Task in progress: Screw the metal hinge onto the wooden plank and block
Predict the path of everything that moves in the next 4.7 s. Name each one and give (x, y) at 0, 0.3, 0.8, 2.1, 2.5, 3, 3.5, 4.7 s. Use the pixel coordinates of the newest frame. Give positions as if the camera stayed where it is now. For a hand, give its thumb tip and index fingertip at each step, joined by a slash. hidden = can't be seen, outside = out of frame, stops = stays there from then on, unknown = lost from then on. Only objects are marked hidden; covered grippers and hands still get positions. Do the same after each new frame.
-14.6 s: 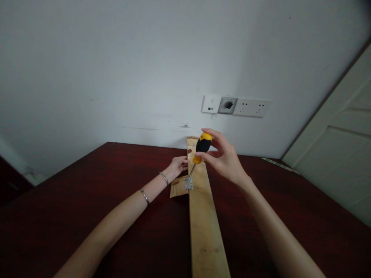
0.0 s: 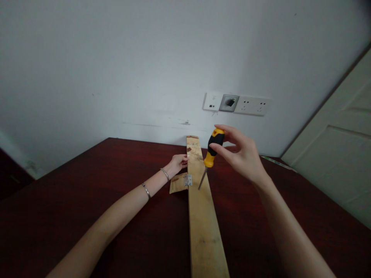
yellow and black screwdriver: (210, 157) (225, 153) (221, 174) stops
right hand: (212, 146)/(214, 127) (228, 137)/(230, 133) (215, 162)/(216, 161) (215, 177)/(218, 173) (196, 220)/(215, 199) (190, 211)/(209, 203) (191, 212)/(208, 204) (195, 214)/(210, 203)

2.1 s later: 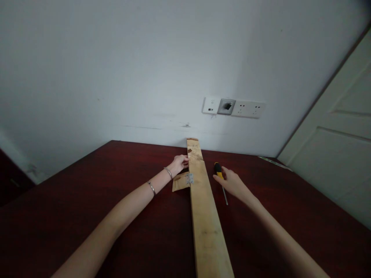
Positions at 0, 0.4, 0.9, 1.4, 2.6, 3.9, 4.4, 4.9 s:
small hinged wooden block: (181, 182) (181, 182) (181, 182) (181, 182) (179, 181) (199, 177) (199, 178) (195, 176)
left hand: (190, 160)/(190, 156) (189, 155)/(190, 155) (188, 152)/(189, 154) (187, 149)/(188, 151) (174, 193)/(183, 172) (208, 175)/(206, 164) (205, 186)/(209, 171) unknown
right hand: (215, 176)/(218, 172) (198, 214)/(216, 196) (192, 207)/(210, 199) (194, 208)/(209, 201) (197, 209)/(211, 199) (199, 209)/(211, 201) (199, 210)/(211, 201) (200, 205)/(213, 198)

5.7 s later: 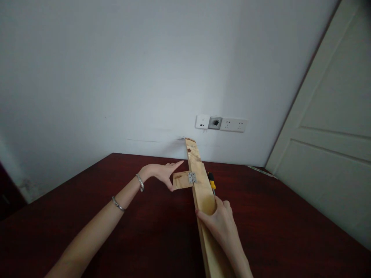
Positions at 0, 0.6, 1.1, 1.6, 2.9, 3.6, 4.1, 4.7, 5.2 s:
yellow and black screwdriver: (213, 185) (213, 185) (213, 185) (213, 185) (213, 185) (213, 186) (257, 165) (256, 172) (256, 173)
long wooden plank with hinge: (205, 199) (269, 207) (281, 212) (274, 211) (268, 199) stops
small hinged wooden block: (181, 181) (235, 191) (246, 199) (242, 198) (245, 198) stops
left hand: (172, 193)/(183, 161) (188, 171)/(194, 168) (199, 174)/(205, 173) (198, 177)/(204, 175) (192, 168)/(196, 167) (191, 171)/(195, 171) stops
right hand: (201, 208)/(210, 200) (271, 223)/(280, 211) (284, 225)/(290, 217) (277, 224)/(283, 218) (232, 193)/(232, 192) (207, 179)/(209, 176) (250, 162)/(252, 160) (252, 170)/(255, 169) (252, 172)/(255, 171)

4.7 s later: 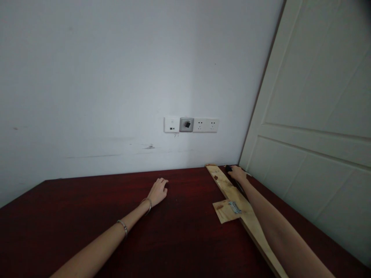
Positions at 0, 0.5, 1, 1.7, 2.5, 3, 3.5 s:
left hand: (164, 188)/(169, 183) (164, 188)/(168, 184) (164, 188)/(169, 184) (166, 188)/(170, 184) (139, 192)/(139, 186) stops

